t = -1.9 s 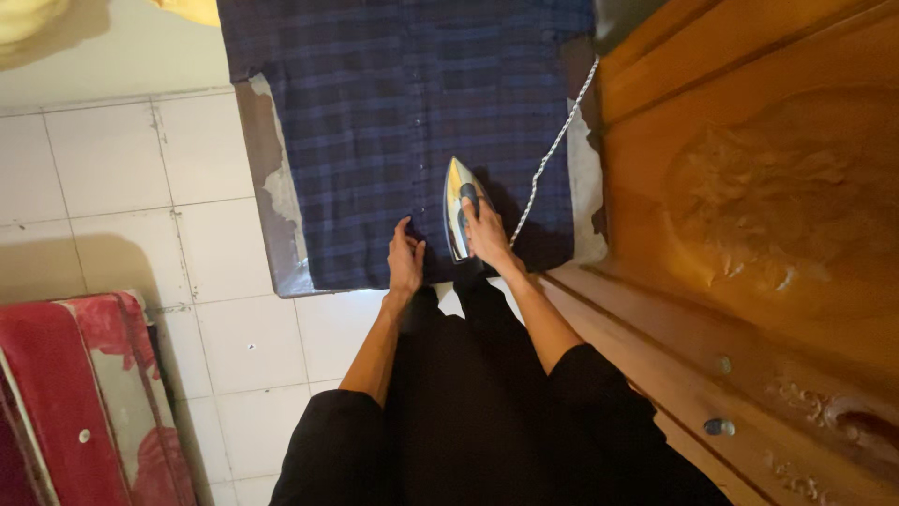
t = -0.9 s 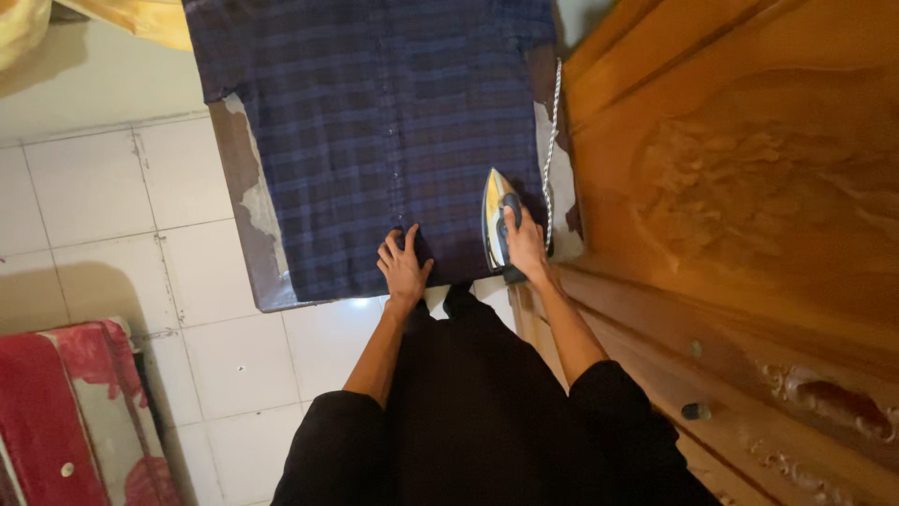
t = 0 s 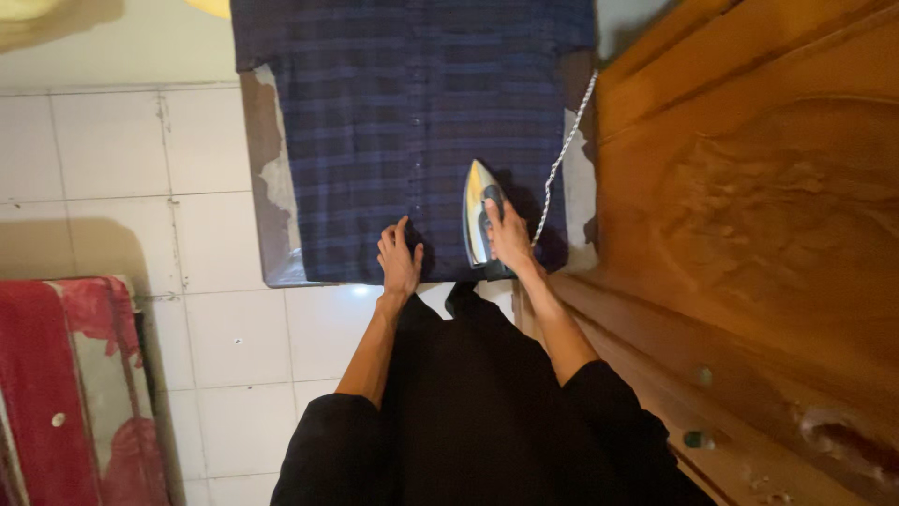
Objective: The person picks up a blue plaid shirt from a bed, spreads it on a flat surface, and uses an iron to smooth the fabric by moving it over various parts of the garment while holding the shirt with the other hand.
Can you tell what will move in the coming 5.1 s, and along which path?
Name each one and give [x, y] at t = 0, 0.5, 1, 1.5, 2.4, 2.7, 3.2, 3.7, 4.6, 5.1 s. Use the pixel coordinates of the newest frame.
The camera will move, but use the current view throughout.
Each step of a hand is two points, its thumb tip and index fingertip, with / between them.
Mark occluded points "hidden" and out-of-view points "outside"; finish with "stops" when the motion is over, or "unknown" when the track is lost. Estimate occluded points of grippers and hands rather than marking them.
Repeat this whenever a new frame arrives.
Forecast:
yellow and grey corded iron: [483, 215] [384, 217] [351, 208] [328, 215] [317, 232] [319, 239] [316, 247] [315, 216] [308, 145] [315, 190]
left hand: [419, 246]/[403, 216] [333, 246]/[318, 221] [306, 238]/[294, 231] [300, 232]/[289, 221] [305, 265]/[292, 239] [300, 262]/[300, 254] [308, 280]/[305, 278] [298, 272]/[298, 264] [318, 247]/[303, 235] [313, 276]/[301, 267]
right hand: [488, 203]/[488, 200] [382, 208]/[389, 210] [344, 199]/[354, 205] [323, 207]/[333, 212] [309, 226]/[317, 225] [311, 232]/[321, 233] [309, 238]/[320, 242] [304, 203]/[319, 209] [300, 125]/[317, 128] [307, 176]/[322, 177]

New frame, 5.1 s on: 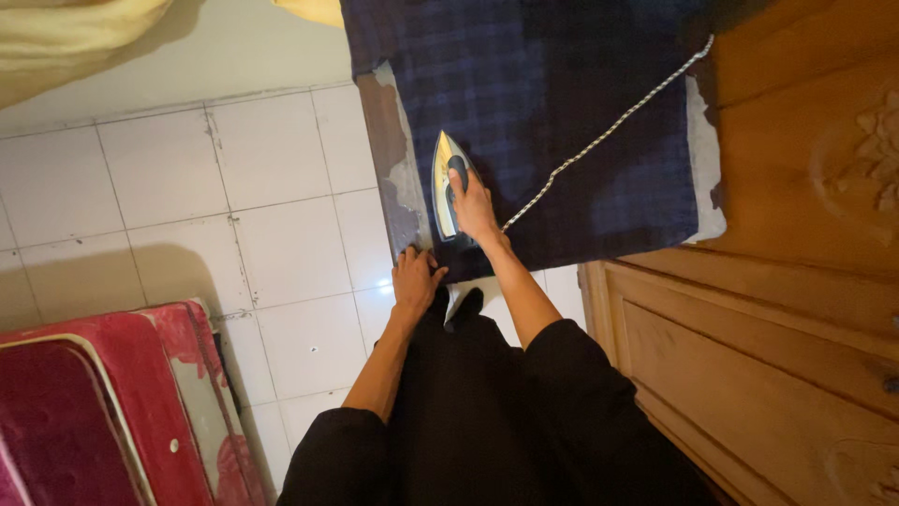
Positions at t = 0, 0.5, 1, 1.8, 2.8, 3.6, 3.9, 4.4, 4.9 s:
yellow and grey corded iron: [454, 186] [462, 217] [511, 215] [517, 179] [517, 185] [511, 74] [508, 40] [506, 74] [509, 144]
left hand: [445, 271]/[433, 263] [439, 273]/[431, 273] [438, 276]/[429, 271] [463, 280]/[464, 228] [467, 240]/[457, 214] [468, 163]/[447, 110] [469, 162]/[446, 106] [463, 172]/[442, 119] [463, 218]/[444, 170]
right hand: [452, 172]/[455, 172] [461, 206]/[465, 201] [514, 199]/[521, 192] [520, 158]/[516, 163] [517, 164]/[526, 151] [513, 49]/[513, 63] [510, 11]/[508, 29] [508, 48]/[506, 58] [511, 125]/[510, 126]

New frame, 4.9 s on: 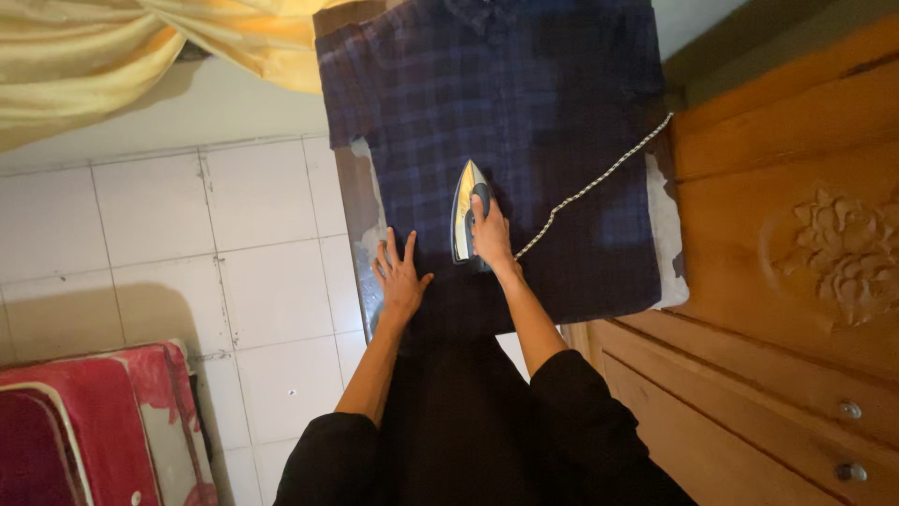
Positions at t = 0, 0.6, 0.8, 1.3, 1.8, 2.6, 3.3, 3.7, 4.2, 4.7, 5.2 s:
yellow and grey corded iron: [473, 212] [466, 259] [457, 256] [425, 220] [414, 188] [422, 208] [434, 257] [441, 271] [467, 285] [483, 285] [483, 280]
left hand: [430, 278]/[411, 233] [411, 301]/[392, 269] [410, 299]/[392, 270] [408, 259]/[388, 232] [385, 242]/[382, 216] [390, 244]/[389, 222] [396, 295]/[401, 284] [413, 308]/[402, 288] [437, 314]/[425, 302] [438, 300]/[443, 296] [460, 298]/[455, 297]
right hand: [473, 197]/[476, 195] [463, 247]/[462, 248] [453, 245]/[454, 248] [420, 209]/[424, 213] [406, 172]/[410, 177] [418, 194]/[424, 196] [431, 248]/[434, 254] [436, 264]/[443, 265] [467, 273]/[471, 264] [482, 273]/[482, 268] [481, 274]/[483, 267]

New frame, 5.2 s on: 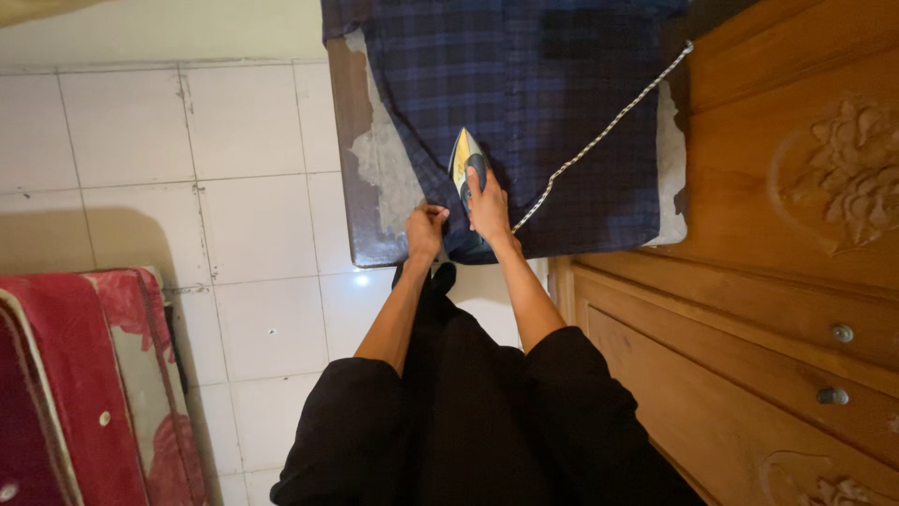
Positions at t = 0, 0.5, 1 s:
left hand: [446, 211]/[441, 211] [452, 221]/[442, 223] [424, 239]/[415, 235]

